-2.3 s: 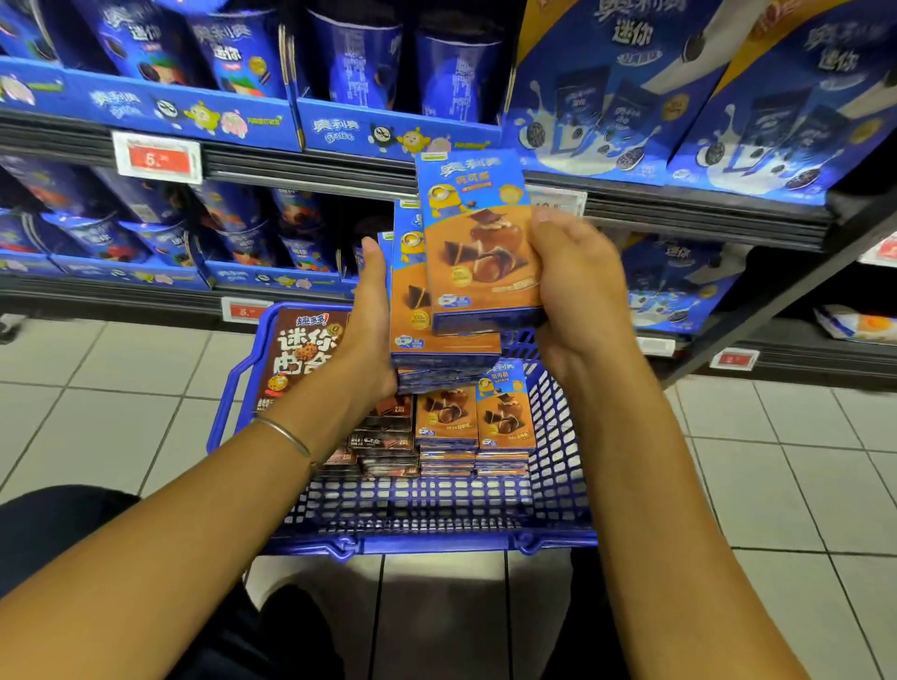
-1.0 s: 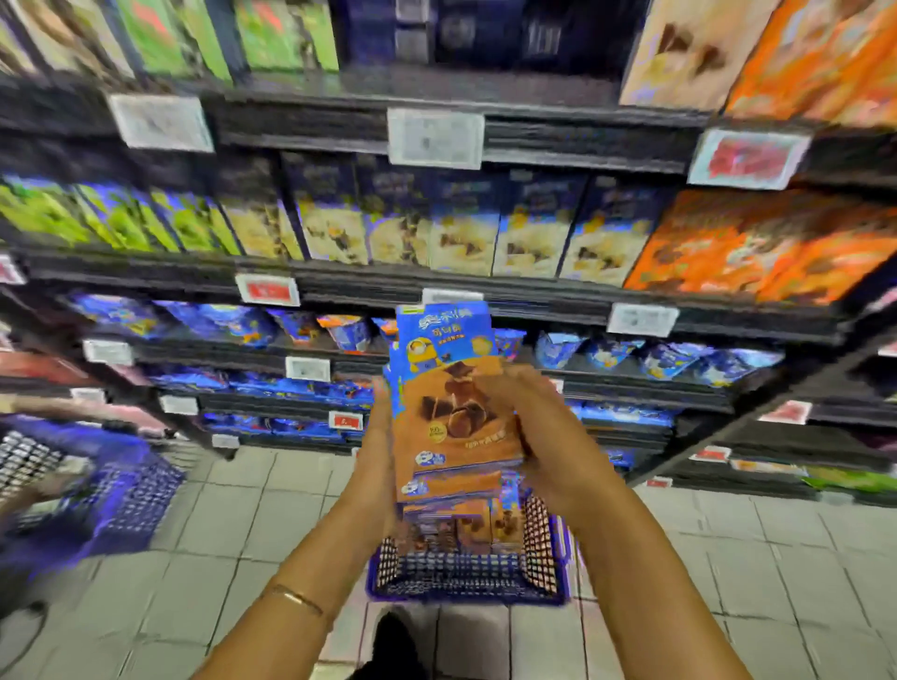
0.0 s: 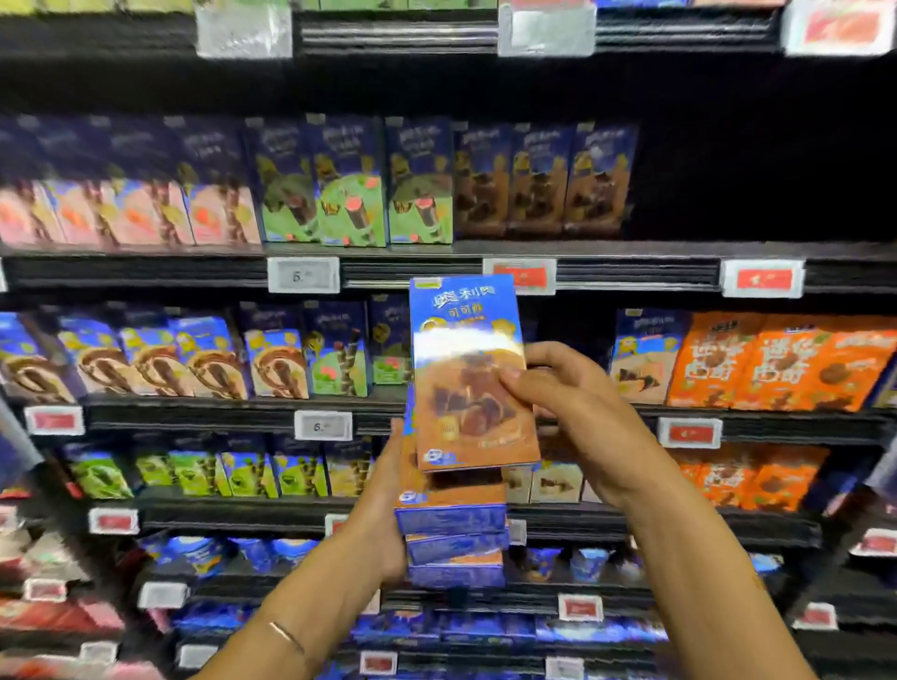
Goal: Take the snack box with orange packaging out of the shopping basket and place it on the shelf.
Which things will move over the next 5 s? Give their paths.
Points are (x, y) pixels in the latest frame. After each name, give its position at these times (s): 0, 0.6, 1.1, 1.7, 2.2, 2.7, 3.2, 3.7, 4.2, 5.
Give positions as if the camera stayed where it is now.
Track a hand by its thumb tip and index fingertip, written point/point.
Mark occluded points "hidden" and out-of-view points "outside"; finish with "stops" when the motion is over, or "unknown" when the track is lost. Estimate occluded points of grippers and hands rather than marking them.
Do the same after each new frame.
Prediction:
orange and blue Oreo snack box: (472, 373) (581, 135) (563, 171) (574, 174) stops
orange and blue Oreo snack box: (448, 494) (462, 384) (487, 380) (480, 385) (482, 404) (500, 377) (618, 163) (614, 180) (610, 179) (620, 177)
orange and blue Oreo snack box: (455, 544) (476, 466) (502, 457) (496, 460) (495, 480) (491, 480) (499, 417) (515, 412) (515, 414) (492, 422)
orange and blue Oreo snack box: (457, 572) (480, 489) (505, 480) (500, 482) (498, 493) (496, 496) (514, 475) (530, 475) (530, 478) (511, 491)
left hand: (418, 421)/(467, 469) (442, 372)/(478, 408) (471, 368)/(503, 403) (458, 372)/(497, 405) (427, 383)/(483, 398) (424, 381)/(477, 397) (440, 366)/(495, 387) (455, 360)/(517, 386) (456, 366)/(517, 390) (432, 381)/(487, 397)
right hand: (500, 368)/(499, 363) (587, 167)/(589, 160) (577, 199)/(583, 193) (572, 177)/(592, 186) (491, 373)/(501, 375) (504, 367)/(504, 348) (622, 168)/(632, 151) (627, 181)/(646, 173) (631, 198)/(639, 195) (498, 386)/(516, 379)

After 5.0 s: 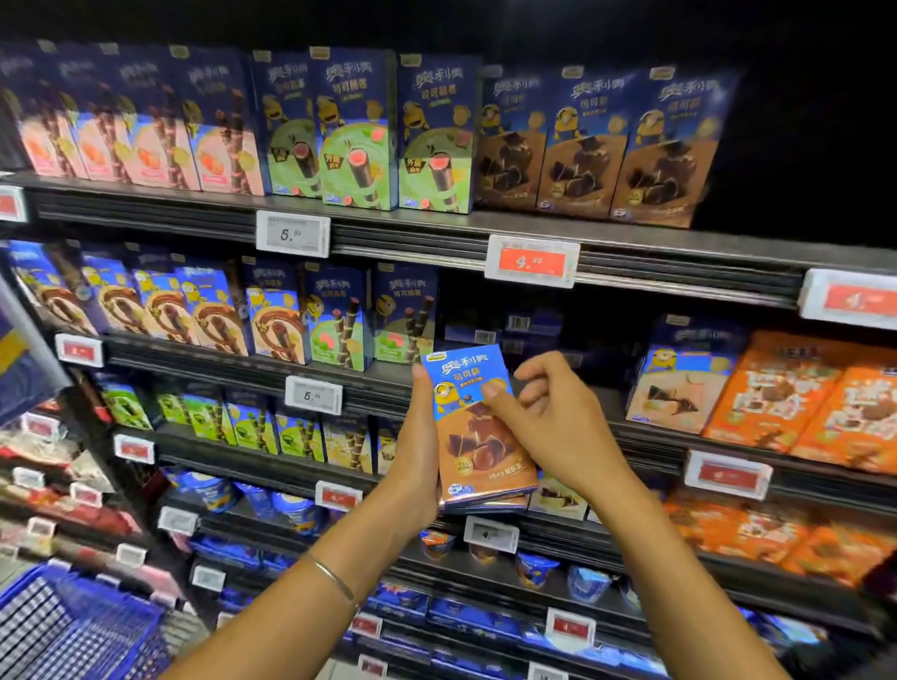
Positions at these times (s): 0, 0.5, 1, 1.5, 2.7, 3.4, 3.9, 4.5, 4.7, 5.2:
orange and blue Oreo snack box: (478, 425) (479, 423) (489, 275) (539, 145) (522, 160) stops
orange and blue Oreo snack box: (488, 505) (480, 499) (453, 428) (443, 409) (427, 332) (633, 142) (608, 147) (600, 145) (599, 147) (570, 221)
left hand: (419, 368)/(483, 393) (408, 363)/(486, 391) (439, 393)/(448, 403) (430, 376)/(437, 386) (417, 287)/(422, 289) (536, 130)/(513, 79) (512, 159)/(516, 75) (521, 158)/(533, 38) (533, 151)/(517, 45) (440, 363)/(441, 337)
right hand: (486, 386)/(512, 381) (481, 403)/(500, 402) (509, 284)/(524, 259) (545, 135)/(587, 141) (546, 162)/(552, 163) (659, 130)/(702, 113) (648, 144)/(665, 142) (640, 150)/(653, 147) (636, 136)/(664, 135) (626, 366)/(623, 355)

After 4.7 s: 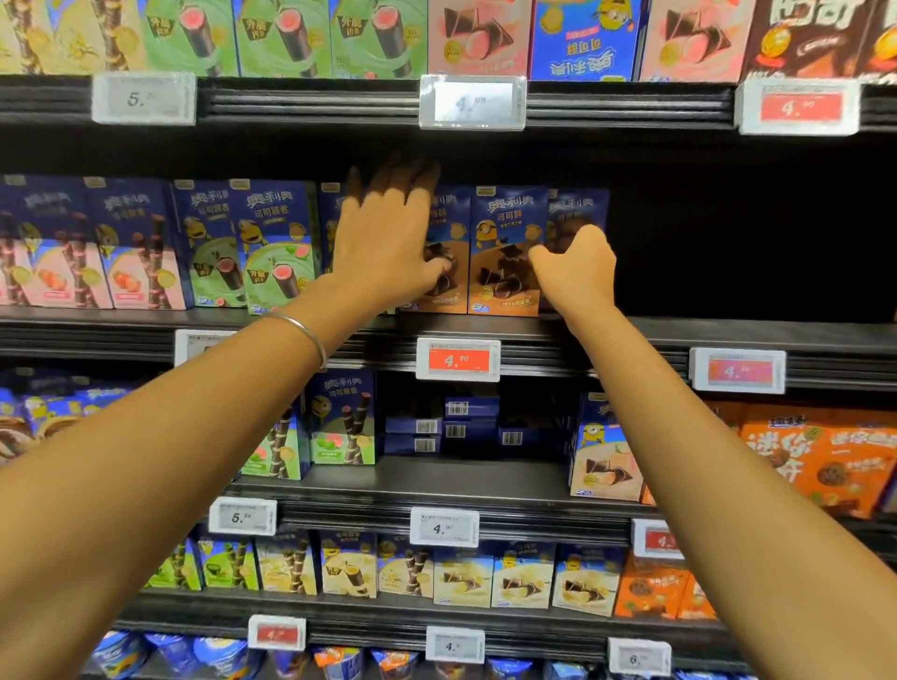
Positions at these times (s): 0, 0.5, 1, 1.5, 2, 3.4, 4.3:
orange and blue Oreo snack box: (506, 251) (488, 323) hidden hidden hidden hidden hidden
left hand: (449, 258)/(424, 175) (376, 476)/(376, 446) outside outside outside outside outside
right hand: (534, 243)/(557, 240) (556, 454)/(553, 441) outside outside outside outside outside

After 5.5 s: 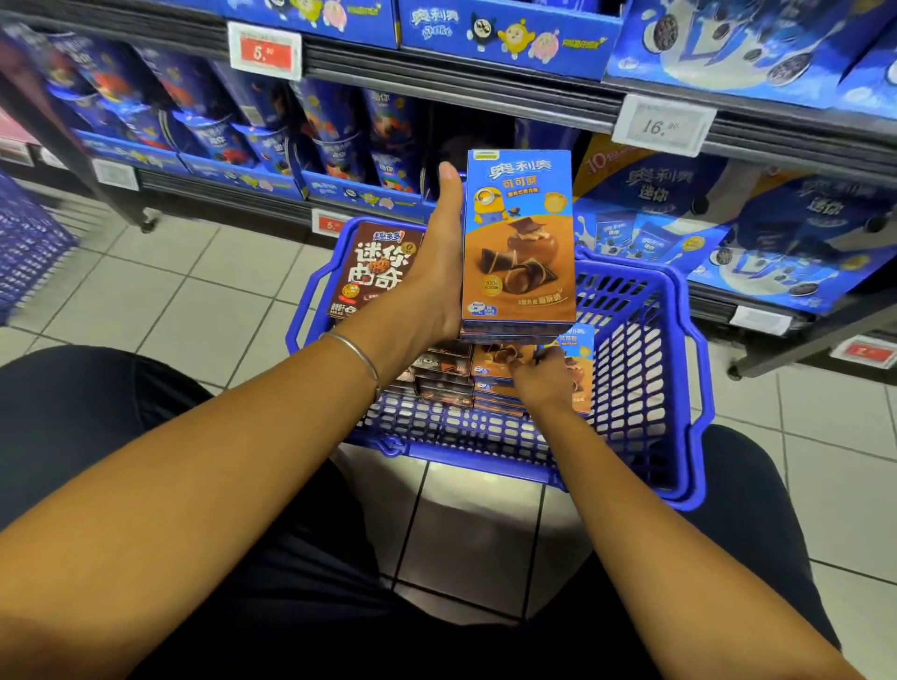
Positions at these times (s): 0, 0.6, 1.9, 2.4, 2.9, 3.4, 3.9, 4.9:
orange and blue Oreo snack box: (512, 334) (495, 331) (495, 329) (496, 336) (493, 335) (493, 332) (473, 280) hidden
orange and blue Oreo snack box: (519, 241) (497, 245) (497, 311) (501, 321) (496, 318) (496, 317) (480, 298) hidden
orange and blue Oreo snack box: (500, 359) (607, 229) (497, 206) (506, 212) (499, 212) (462, 226) (441, 192) hidden
orange and blue Oreo snack box: (575, 365) (575, 365) (575, 365) (585, 320) (597, 266) (540, 162) (498, 98) hidden
left hand: (452, 174)/(540, 213) (436, 176)/(509, 218) (437, 178)/(498, 216) (447, 187)/(490, 229) (449, 189)/(508, 225) (441, 176)/(510, 213) (418, 117)/(484, 168) unknown
right hand: (509, 359)/(530, 360) (641, 256)/(646, 262) (584, 289)/(592, 317) unknown

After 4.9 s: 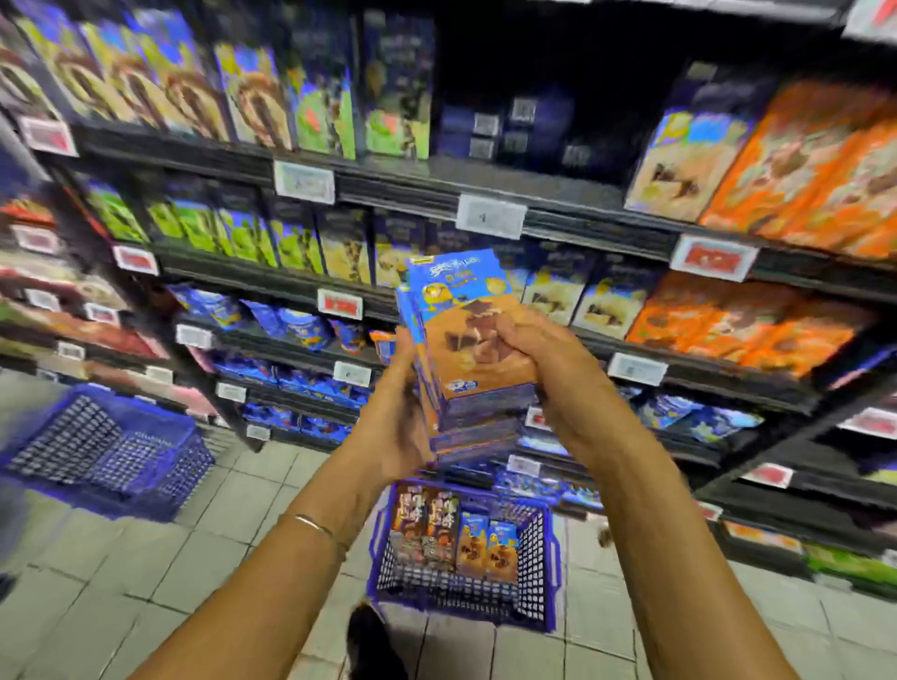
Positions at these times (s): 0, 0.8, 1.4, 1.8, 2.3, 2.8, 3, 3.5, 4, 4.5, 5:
orange and blue Oreo snack box: (474, 451) (452, 249) (519, 239) (535, 239) (531, 231) (525, 242) (522, 247) (482, 255) (455, 233) (434, 221) (404, 217)
orange and blue Oreo snack box: (474, 433) (450, 216) (514, 204) (533, 207) (526, 199) (523, 210) (520, 217) (438, 184) (445, 139) (429, 124) (403, 116)
orange and blue Oreo snack box: (469, 416) (437, 109) (523, 102) (542, 108) (535, 98) (531, 111) (527, 119) (502, 130) outside outside outside
orange and blue Oreo snack box: (471, 329) outside outside outside outside outside outside stops
left hand: (406, 332)/(482, 351) (389, 49)/(490, 157) (466, 51)/(541, 153) (488, 60)/(558, 155) (488, 44)/(553, 148) (477, 57)/(546, 153) (473, 65)/(542, 158) (438, 107)/(492, 143) (411, 80)/(462, 121) (395, 63)/(445, 102) (368, 56)/(418, 98)
right hand: (487, 325)/(466, 322) outside outside outside outside outside outside (513, 108)/(517, 130) outside outside outside

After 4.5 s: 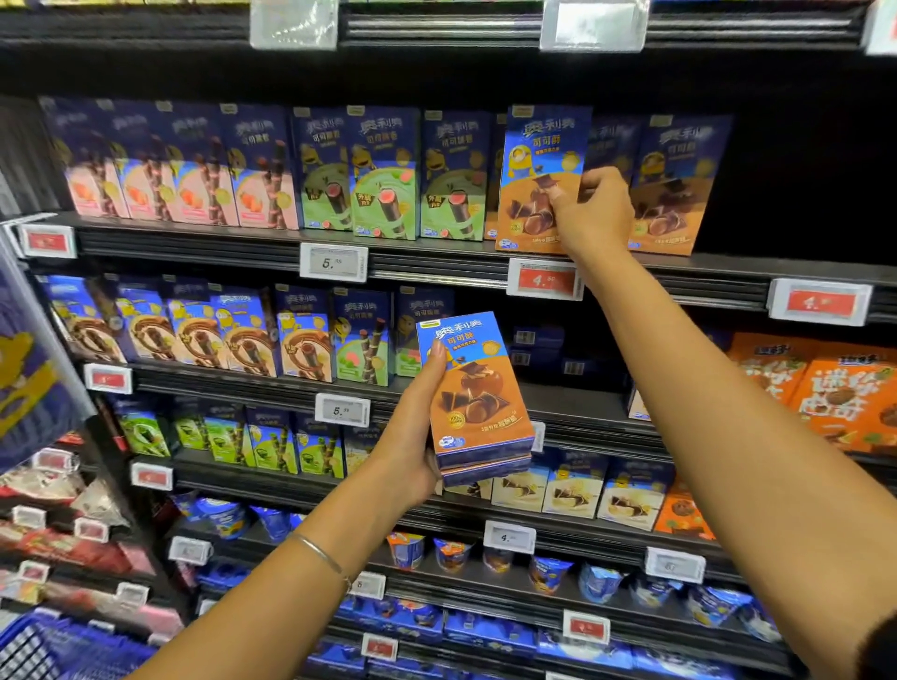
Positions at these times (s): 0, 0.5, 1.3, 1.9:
orange and blue Oreo snack box: (485, 470) (457, 467) (497, 442) (504, 366)
orange and blue Oreo snack box: (474, 388) (452, 383) (504, 363) (621, 213)
orange and blue Oreo snack box: (542, 179) (526, 179) stops
left hand: (447, 349)/(484, 368) (424, 344)/(462, 367) (488, 320)/(500, 344) (462, 325)/(498, 343)
right hand: (552, 178)/(576, 180) (544, 184)/(566, 186) (513, 346)/(526, 338) (639, 215)/(656, 195)

